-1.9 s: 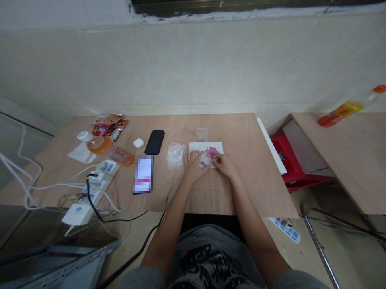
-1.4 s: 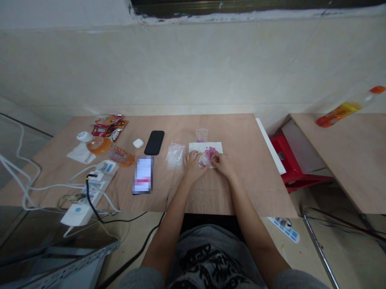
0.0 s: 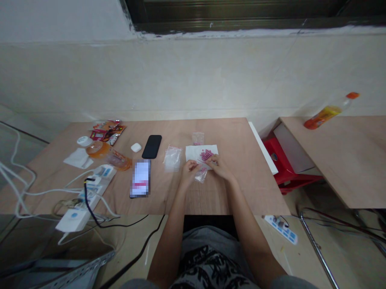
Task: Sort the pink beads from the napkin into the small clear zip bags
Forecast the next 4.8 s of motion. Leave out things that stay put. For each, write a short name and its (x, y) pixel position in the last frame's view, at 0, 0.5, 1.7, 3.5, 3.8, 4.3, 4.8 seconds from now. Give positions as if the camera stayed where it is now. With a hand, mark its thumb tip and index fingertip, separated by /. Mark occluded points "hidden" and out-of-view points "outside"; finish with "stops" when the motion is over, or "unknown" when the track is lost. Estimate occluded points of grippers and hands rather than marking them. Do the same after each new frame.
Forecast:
small clear zip bag: (202, 172) (204, 171) (204, 171) (198, 135) stops
left hand: (203, 165)/(197, 166) (205, 165)/(202, 166) (206, 166)/(206, 167) (198, 127)/(197, 126) (190, 133)/(185, 127) (180, 151)/(164, 147) (181, 149)/(169, 144)
right hand: (206, 161)/(206, 164) (210, 164)/(211, 162) (212, 165)/(214, 166) (218, 164)/(217, 164) stops

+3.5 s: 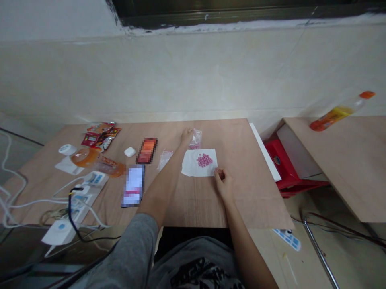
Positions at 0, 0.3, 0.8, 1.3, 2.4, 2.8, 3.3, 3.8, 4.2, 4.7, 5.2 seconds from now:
small clear zip bag: hidden hidden hidden (169, 157) (194, 167) stops
left hand: (195, 130)/(194, 129) (185, 138)/(181, 131) (176, 157)/(159, 152) (177, 154)/(163, 149) (200, 170)/(192, 159) stops
right hand: (216, 171)/(215, 171) (216, 171)/(215, 171) (216, 172)/(215, 171) (216, 172)/(215, 172) (214, 163)/(214, 161) (213, 163)/(213, 163) (210, 161)/(211, 162) (199, 165)/(198, 166) (212, 163)/(212, 161) stops

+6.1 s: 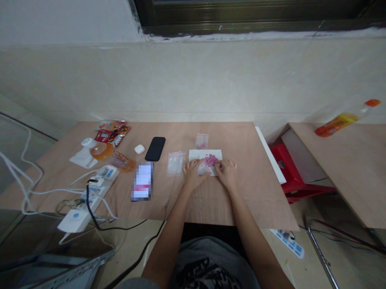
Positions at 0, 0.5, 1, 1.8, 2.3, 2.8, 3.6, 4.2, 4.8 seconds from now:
right hand: (216, 165)/(215, 165) (216, 166)/(216, 166) (214, 166)/(214, 166) (217, 164)/(216, 163) (215, 163)/(215, 163) (211, 166)/(210, 166) (215, 165)/(215, 165) (212, 165)/(212, 166) (209, 168)/(207, 167)

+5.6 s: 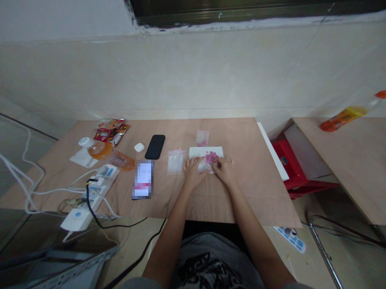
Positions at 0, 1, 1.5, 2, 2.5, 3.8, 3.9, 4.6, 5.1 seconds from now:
right hand: (213, 164)/(213, 164) (211, 164)/(210, 164) (214, 163)/(213, 162) (214, 162)/(214, 162) (213, 161)/(213, 161) (220, 159)/(219, 159) (219, 158)/(219, 159) (209, 165)/(208, 167) (208, 168)/(209, 169)

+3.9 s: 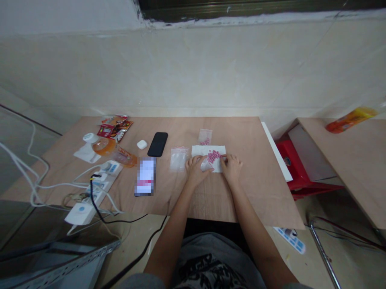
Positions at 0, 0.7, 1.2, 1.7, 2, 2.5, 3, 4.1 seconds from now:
small clear zip bag: (206, 164) (205, 163) (205, 163) (204, 165) (204, 165) (211, 171) (214, 171) (207, 135)
left hand: (212, 170)/(207, 157) (212, 169)/(207, 156) (210, 169)/(206, 156) (206, 166)/(204, 156) (206, 164)/(202, 159) (215, 166)/(204, 166) (216, 167)/(211, 159) (205, 127)/(203, 121)
right hand: (222, 157)/(222, 158) (212, 164)/(211, 166) (211, 167)/(211, 168) (212, 167)/(212, 167) (211, 166)/(213, 165) (214, 166)/(219, 160) (219, 167)/(224, 159) (224, 164)/(222, 164)

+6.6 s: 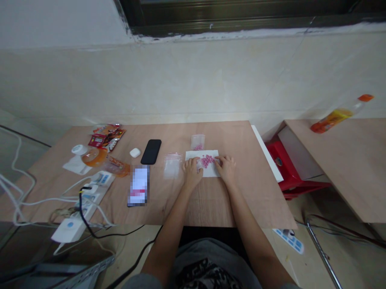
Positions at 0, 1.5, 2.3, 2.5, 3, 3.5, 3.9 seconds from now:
right hand: (216, 161)/(215, 158) (214, 161)/(213, 159) (214, 161)/(214, 161) (210, 161)/(210, 161) (205, 162)/(203, 163) (208, 159)/(208, 158) (208, 159)/(208, 158)

